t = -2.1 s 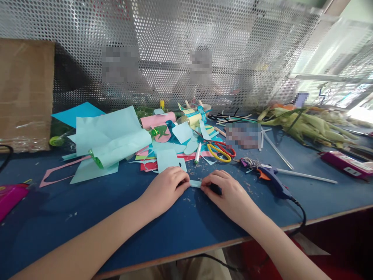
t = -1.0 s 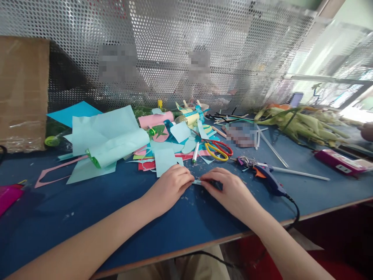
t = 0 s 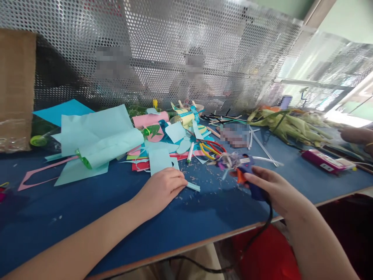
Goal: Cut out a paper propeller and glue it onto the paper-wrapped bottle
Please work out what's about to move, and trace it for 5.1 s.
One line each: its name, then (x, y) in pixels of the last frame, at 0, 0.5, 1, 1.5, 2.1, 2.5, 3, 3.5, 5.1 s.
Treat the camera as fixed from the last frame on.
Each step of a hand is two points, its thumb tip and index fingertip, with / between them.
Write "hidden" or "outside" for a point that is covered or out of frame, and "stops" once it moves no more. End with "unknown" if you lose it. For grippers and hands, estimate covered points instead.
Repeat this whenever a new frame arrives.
blue hot glue gun: (246, 171) (221, 166) (213, 164) (210, 161) (212, 162) (212, 161) (216, 165) (216, 166) hidden
right hand: (243, 173)/(239, 172) (219, 176)/(218, 171) (213, 175)/(215, 170) (208, 172)/(206, 158) (212, 172)/(210, 161) (212, 173)/(208, 158) (216, 175)/(211, 156) (216, 177)/(211, 157) unknown

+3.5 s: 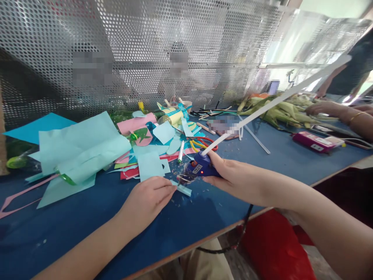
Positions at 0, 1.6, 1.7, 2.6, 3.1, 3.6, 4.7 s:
blue hot glue gun: (201, 166) hidden (216, 171) (250, 156) (251, 157) (249, 166) (249, 166)

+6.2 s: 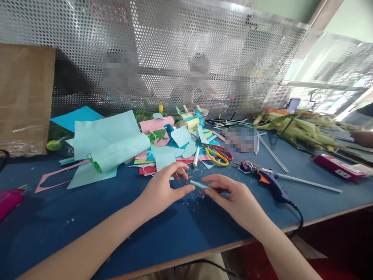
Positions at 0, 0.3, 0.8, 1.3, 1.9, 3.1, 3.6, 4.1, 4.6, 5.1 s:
small light blue paper roll: (199, 185) (216, 163) (211, 146) (216, 133) hidden hidden hidden hidden hidden hidden
light blue paper rectangle: (165, 160) (168, 168) (170, 170) (178, 174) (196, 196) (200, 193) stops
left hand: (191, 183)/(189, 174) (163, 154)/(158, 171) (176, 179)/(171, 174) (185, 183)/(180, 189) (193, 216)/(194, 214) (191, 209)/(193, 211) (195, 211)/(195, 216) (194, 210)/(194, 216) (194, 211)/(193, 215) (195, 208)/(192, 213)
right hand: (207, 191)/(203, 184) (224, 167)/(221, 167) (215, 149)/(216, 147) (216, 143)/(216, 141) (209, 216)/(207, 220) (209, 210)/(211, 217) (209, 213)/(206, 218) (211, 210)/(208, 214) (206, 209)/(204, 215) (204, 210)/(203, 214)

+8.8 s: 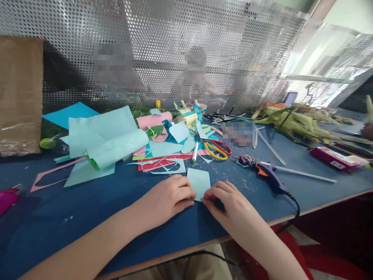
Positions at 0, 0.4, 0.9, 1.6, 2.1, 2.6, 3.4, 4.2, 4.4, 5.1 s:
left hand: (195, 202)/(194, 203) (195, 197)/(193, 203) (194, 197)/(194, 201) (194, 199)/(195, 200) (197, 194)/(195, 199) (195, 193)/(193, 198) (193, 192)/(194, 196) stops
right hand: (206, 200)/(206, 205) (208, 199)/(207, 205) (207, 197)/(207, 203) (208, 195)/(208, 201) (209, 196)/(207, 201) (209, 194)/(208, 199) (209, 195)/(207, 197) (208, 193)/(206, 197) stops

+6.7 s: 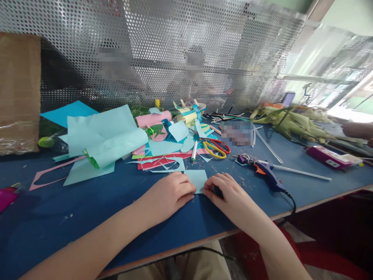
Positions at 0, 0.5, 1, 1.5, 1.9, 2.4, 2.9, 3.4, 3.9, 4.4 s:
left hand: (193, 195)/(193, 198) (193, 193)/(192, 197) (193, 192)/(193, 194) (194, 190)/(192, 195) (194, 190)/(192, 193) (194, 187)/(191, 191) (192, 187)/(190, 192) (191, 187)/(190, 188) stops
right hand: (207, 190)/(207, 194) (209, 191)/(208, 195) (208, 189)/(206, 192) (208, 188)/(208, 191) (207, 188)/(207, 191) (208, 188)/(207, 190) (208, 186)/(207, 188) stops

